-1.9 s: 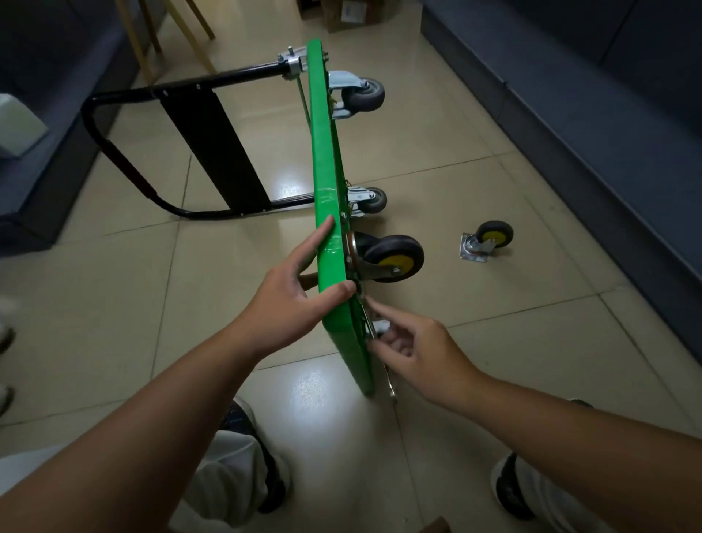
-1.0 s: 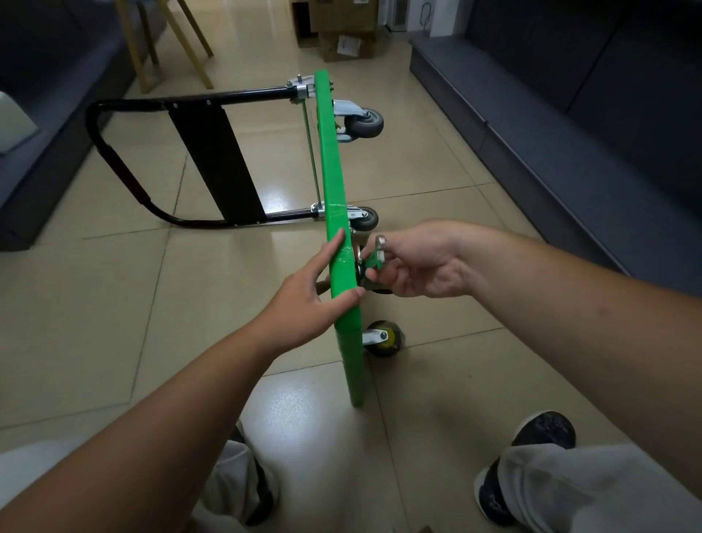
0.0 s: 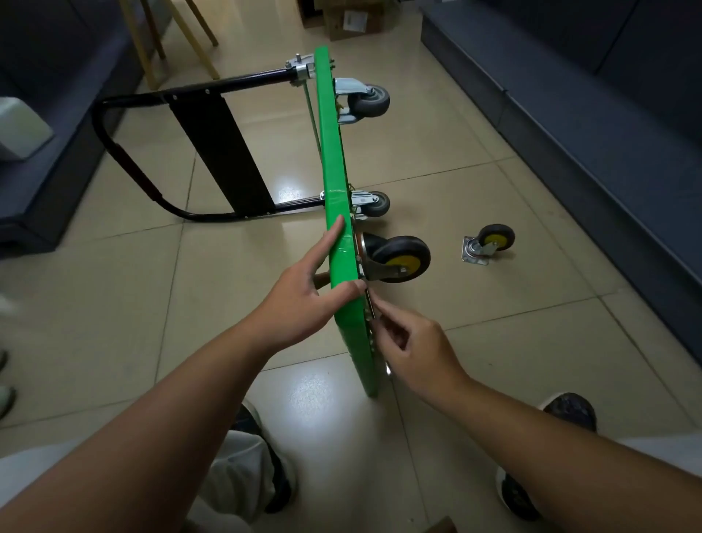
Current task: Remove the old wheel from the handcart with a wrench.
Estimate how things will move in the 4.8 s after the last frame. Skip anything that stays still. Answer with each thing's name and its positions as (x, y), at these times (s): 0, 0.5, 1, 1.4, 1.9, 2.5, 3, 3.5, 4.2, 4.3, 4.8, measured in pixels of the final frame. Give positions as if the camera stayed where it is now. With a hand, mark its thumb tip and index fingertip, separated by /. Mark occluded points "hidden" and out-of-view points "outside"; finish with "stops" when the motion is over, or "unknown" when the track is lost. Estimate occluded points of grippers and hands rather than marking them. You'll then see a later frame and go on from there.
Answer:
silver open-ended wrench: (376, 327) (411, 288) (386, 309) (377, 312) (397, 303) (373, 309) (404, 299) (387, 294) (398, 340) (409, 320) (397, 289)
right hand: (373, 325)/(365, 285) (401, 282)/(391, 278) (372, 296)/(360, 271) (384, 307)/(373, 269) (384, 290)/(368, 272) (378, 305)/(366, 265) (391, 283)/(377, 266) (370, 277)/(356, 273) (403, 347)/(389, 313) (415, 328)/(403, 305) (378, 274)/(366, 286)

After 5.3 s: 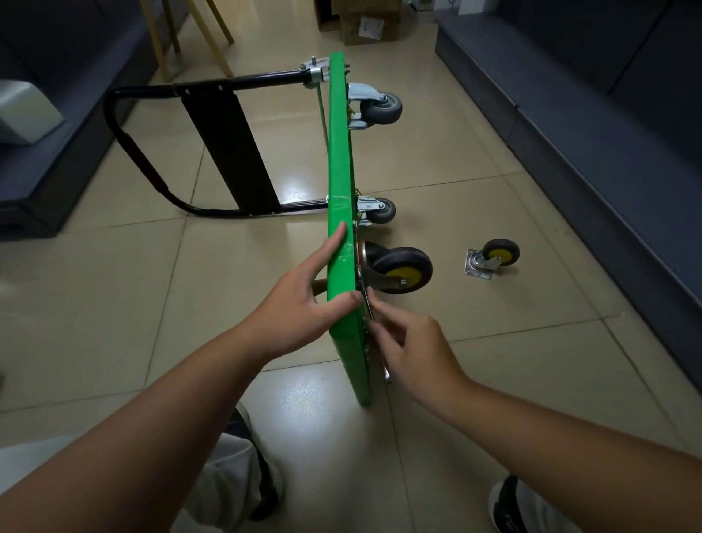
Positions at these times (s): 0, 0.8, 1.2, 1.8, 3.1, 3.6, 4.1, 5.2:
silver open-ended wrench: (374, 330) (399, 291) (388, 264) (371, 333) (417, 395) (420, 398) stops
green handcart with black handle: (341, 204) (340, 204) (341, 203) (339, 204) (348, 206) (348, 206) (344, 205) (308, 195)
small metal nut: hidden hidden hidden hidden (361, 261) (361, 261) (361, 261) (312, 266)
left hand: (355, 291)/(344, 218) (360, 293)/(348, 217) (363, 294)/(350, 217) (359, 292)/(345, 218) (373, 319)/(349, 224) (371, 318)/(344, 228) (362, 319)/(343, 226) (301, 313)/(303, 224)
right hand: (372, 323)/(369, 281) (383, 276)/(379, 284) (367, 261)/(365, 275) (369, 326)/(364, 291) (418, 410)/(418, 401) unknown

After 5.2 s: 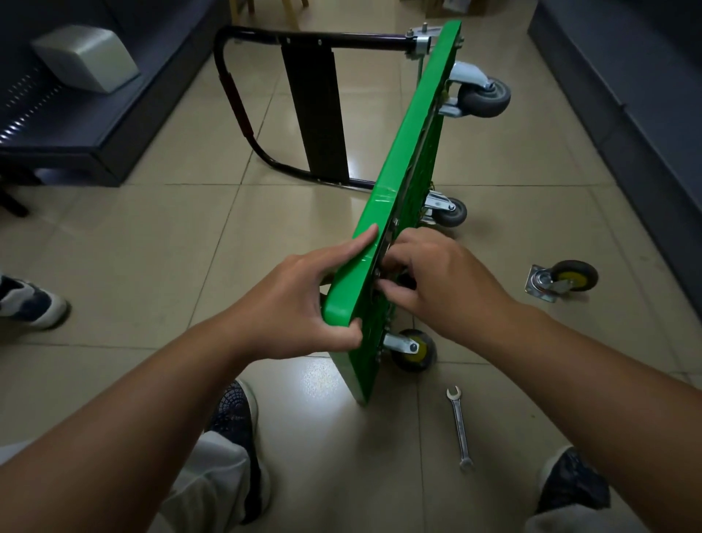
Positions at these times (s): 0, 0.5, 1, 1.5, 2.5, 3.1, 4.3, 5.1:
small metal nut: (378, 275) (383, 278) (380, 275) (385, 276) (388, 282) (385, 280) (387, 281) (388, 289)

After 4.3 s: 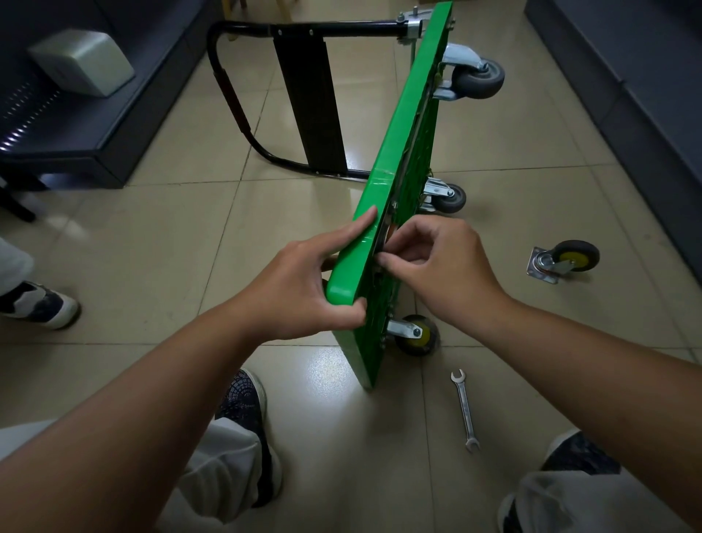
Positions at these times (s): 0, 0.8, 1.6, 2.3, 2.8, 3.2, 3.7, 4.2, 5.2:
silver open-ended wrench: (465, 410) (465, 410) (465, 410) (465, 410) (465, 410) (461, 408) (479, 339) (457, 315) (460, 322)
green handcart with black handle: (387, 176) (387, 176) (401, 167) (396, 172) (397, 172) (397, 170) (427, 168) (452, 185) (452, 184)
small metal nut: (378, 254) (379, 261) (470, 328) (470, 357) stops
left hand: (364, 307)/(378, 208) (363, 306)/(377, 208) (370, 296)/(383, 198) (384, 262)/(372, 203) (383, 265)/(374, 202) (380, 273)/(383, 194) (415, 288)/(429, 189) (460, 277)/(456, 195) (478, 293)/(459, 197)
right hand: (381, 260)/(388, 253) (379, 271)/(384, 258) (470, 333)/(480, 328) (469, 362)/(473, 358) (456, 381)/(476, 382) (459, 412)/(461, 415) (485, 345)/(459, 339) (466, 319)/(441, 296) (465, 308)/(445, 307)

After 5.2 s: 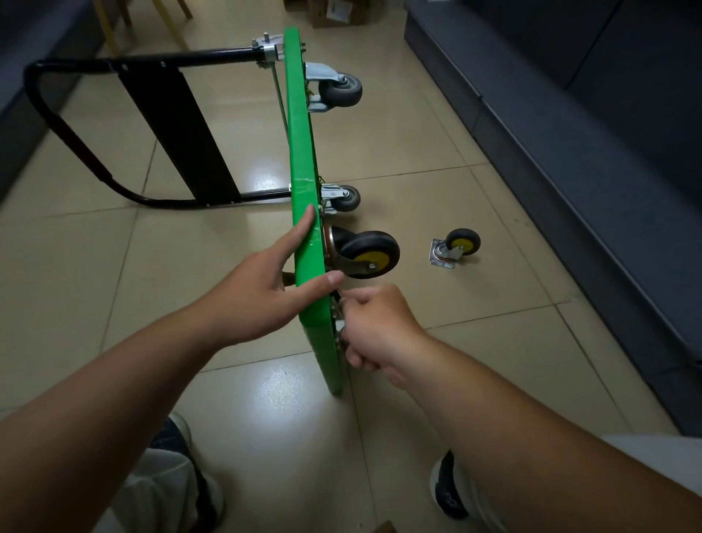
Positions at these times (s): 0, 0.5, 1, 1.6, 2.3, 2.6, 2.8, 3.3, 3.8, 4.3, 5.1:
silver open-ended wrench: (340, 308) (340, 315) (329, 309) (358, 313) (333, 295) (332, 291) (336, 297) (335, 307) (362, 327) (345, 312) (333, 323)
left hand: (338, 276)/(319, 197) (328, 277)/(311, 198) (317, 275)/(303, 198) (326, 270)/(313, 195) (300, 243)/(303, 198) (325, 272)/(306, 194) (326, 272)/(307, 195) (323, 275)/(308, 196) (324, 275)/(309, 196) (322, 279)/(308, 197) (318, 276)/(306, 196)
right hand: (347, 295)/(328, 296) (334, 310)/(328, 285) (328, 317)/(335, 280) (366, 311)/(357, 330) (341, 289)/(331, 302) (337, 308)/(335, 313) (329, 295)/(329, 315) (337, 308)/(335, 279) (364, 327)/(354, 324) (340, 290)/(329, 286) (321, 291)/(309, 298)

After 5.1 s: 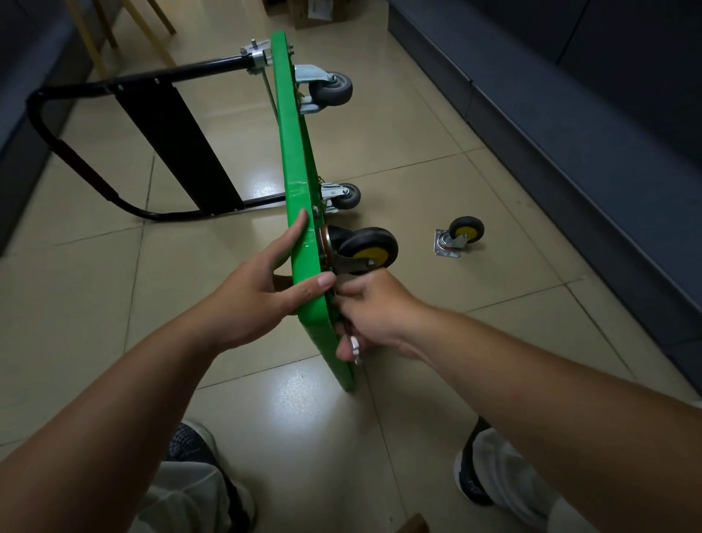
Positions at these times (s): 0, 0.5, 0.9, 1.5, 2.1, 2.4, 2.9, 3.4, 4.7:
silver open-ended wrench: (346, 324) (354, 311) (384, 343) (341, 312) (344, 315) (347, 317) (353, 303) (340, 329) (347, 317)
green handcart with black handle: (299, 187) (301, 188) (296, 185) (283, 190) (288, 189) (291, 189) (288, 188) (287, 190) (292, 188)
left hand: (327, 281)/(307, 203) (327, 281)/(307, 204) (345, 301)/(309, 201) (317, 308)/(294, 207) (318, 299)/(294, 207) (318, 298)/(296, 206) (325, 299)/(300, 207) (318, 291)/(297, 209) (318, 291)/(299, 205)
right hand: (331, 294)/(320, 301) (350, 309)/(341, 278) (381, 343)/(363, 325) (328, 294)/(323, 304) (338, 316)/(329, 291) (339, 319)/(327, 298) (360, 294)/(348, 280) (332, 311)/(319, 301) (344, 324)/(331, 292)

